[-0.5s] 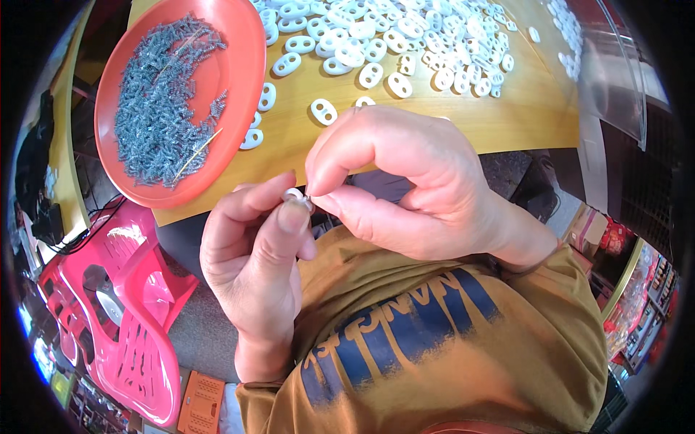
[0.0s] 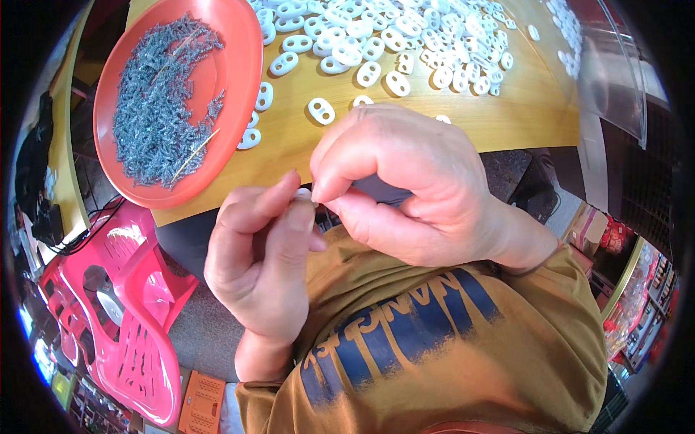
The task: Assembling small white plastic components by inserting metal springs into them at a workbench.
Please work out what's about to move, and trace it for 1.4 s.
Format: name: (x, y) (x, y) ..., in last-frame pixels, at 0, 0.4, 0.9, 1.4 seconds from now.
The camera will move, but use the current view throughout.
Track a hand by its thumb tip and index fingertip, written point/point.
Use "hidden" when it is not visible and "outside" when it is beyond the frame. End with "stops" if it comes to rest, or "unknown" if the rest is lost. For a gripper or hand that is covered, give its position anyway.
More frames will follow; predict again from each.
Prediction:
right hand: (341, 194)/(326, 190) (340, 189)/(321, 172) (336, 188)/(329, 183) (318, 183)/(326, 179)

